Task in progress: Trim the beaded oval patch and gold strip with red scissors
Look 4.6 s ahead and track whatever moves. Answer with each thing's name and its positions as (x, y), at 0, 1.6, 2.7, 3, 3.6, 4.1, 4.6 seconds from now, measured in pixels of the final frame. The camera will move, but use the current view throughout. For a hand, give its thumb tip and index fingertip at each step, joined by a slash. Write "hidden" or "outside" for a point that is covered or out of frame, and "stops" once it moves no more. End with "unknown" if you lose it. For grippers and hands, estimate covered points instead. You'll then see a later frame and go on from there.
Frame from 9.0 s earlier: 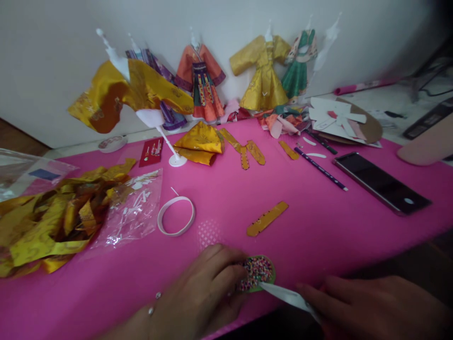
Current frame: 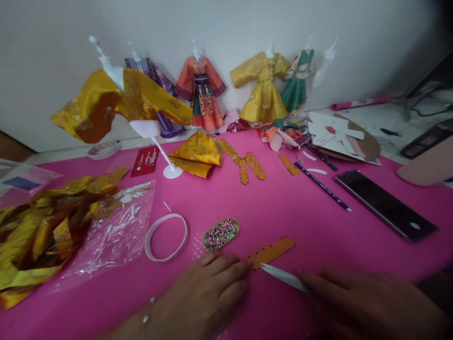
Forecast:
red-handled scissors: hidden (305, 297) (311, 291) (313, 289) (313, 285) (314, 288) (320, 292)
oval patch of multicolored beads: (222, 233) (222, 233) (222, 233) (222, 233) (224, 233) (225, 237) (243, 270)
gold fabric strip: (269, 253) (270, 258) (271, 261) (272, 262) (276, 272) stops
left hand: (246, 293)/(252, 289) (250, 295)/(252, 294) (249, 297)/(253, 296) (248, 295)/(252, 295) (219, 248)/(226, 229) (218, 248)/(227, 237) (225, 284)/(239, 279)

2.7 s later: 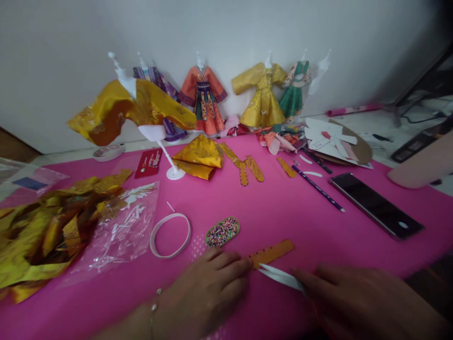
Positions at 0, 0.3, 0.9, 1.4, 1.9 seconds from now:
oval patch of multicolored beads: (223, 232) (223, 232) (225, 231) (226, 235) (243, 265)
left hand: (249, 290)/(252, 290) (248, 288)/(252, 289) (220, 246)/(228, 227) (220, 245)/(228, 234) (227, 278)/(240, 272)

